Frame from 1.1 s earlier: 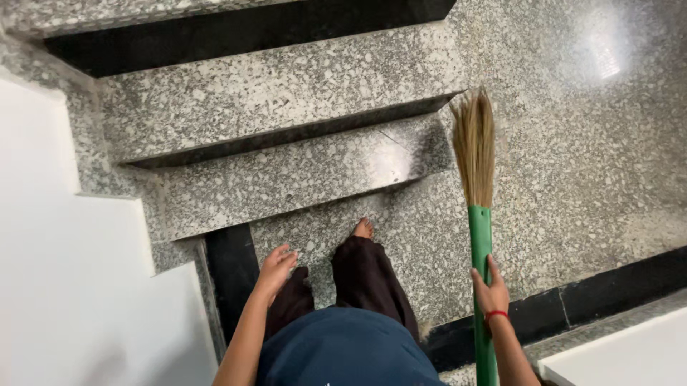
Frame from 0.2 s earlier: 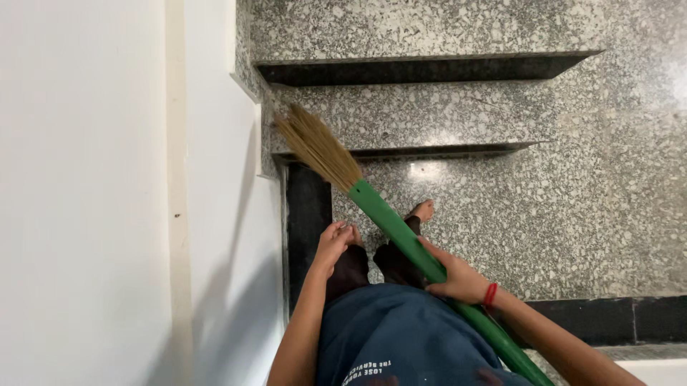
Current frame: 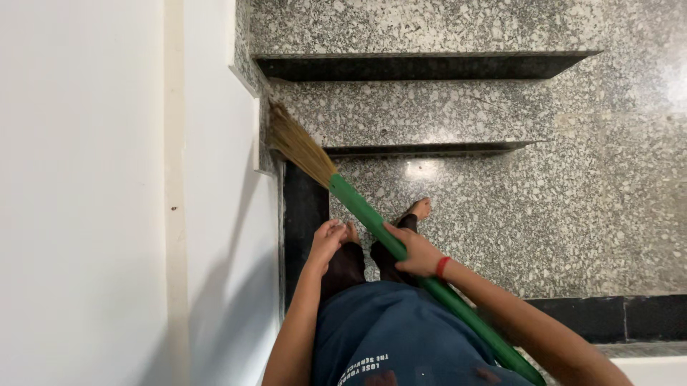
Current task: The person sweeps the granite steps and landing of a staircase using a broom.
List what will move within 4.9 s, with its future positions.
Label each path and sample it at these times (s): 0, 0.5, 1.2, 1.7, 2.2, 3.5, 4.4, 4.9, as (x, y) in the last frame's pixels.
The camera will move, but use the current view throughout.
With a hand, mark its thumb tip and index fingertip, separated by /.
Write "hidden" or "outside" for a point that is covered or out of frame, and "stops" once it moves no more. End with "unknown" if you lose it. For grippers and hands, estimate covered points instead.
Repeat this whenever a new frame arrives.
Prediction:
grass broom with green handle: (371, 219) (401, 210) (428, 195) (420, 206) (419, 195) (468, 230) (465, 204) (585, 189)
left hand: (344, 226)/(340, 221) (341, 222)/(339, 218) (340, 219)/(338, 215) (343, 213)/(342, 209) (341, 213)/(338, 209) (344, 210)/(341, 205) (381, 202)/(378, 198) (434, 200)/(425, 197)
right hand: (397, 265)/(386, 220) (430, 275)/(433, 227) (438, 231)/(441, 217) (455, 288)/(459, 238) (430, 231)/(432, 202) (474, 271)/(483, 246) (473, 239)/(473, 213) (589, 218)/(591, 201)

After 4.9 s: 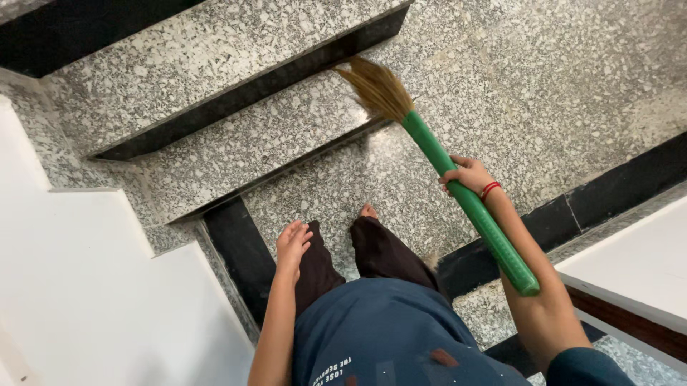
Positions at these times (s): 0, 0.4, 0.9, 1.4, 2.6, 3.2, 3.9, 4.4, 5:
grass broom with green handle: (435, 151) (445, 168) (436, 184) (488, 165) (466, 185) (260, 255) (415, 172) (473, 170) (476, 307)
left hand: (303, 226)/(300, 222) (321, 218)/(318, 213) (335, 211)/(334, 209) (336, 206)/(334, 203) (330, 224)/(328, 218) (281, 291)/(283, 284) (293, 280)/(292, 274) (292, 289)/(291, 281) (323, 274)/(323, 270)
right hand: (444, 181)/(449, 158) (473, 235)/(475, 190) (454, 223)/(455, 195) (498, 221)/(507, 183) (496, 261)/(499, 213) (284, 279)/(273, 248) (425, 198)/(429, 178) (471, 209)/(478, 186) (461, 357)/(485, 327)

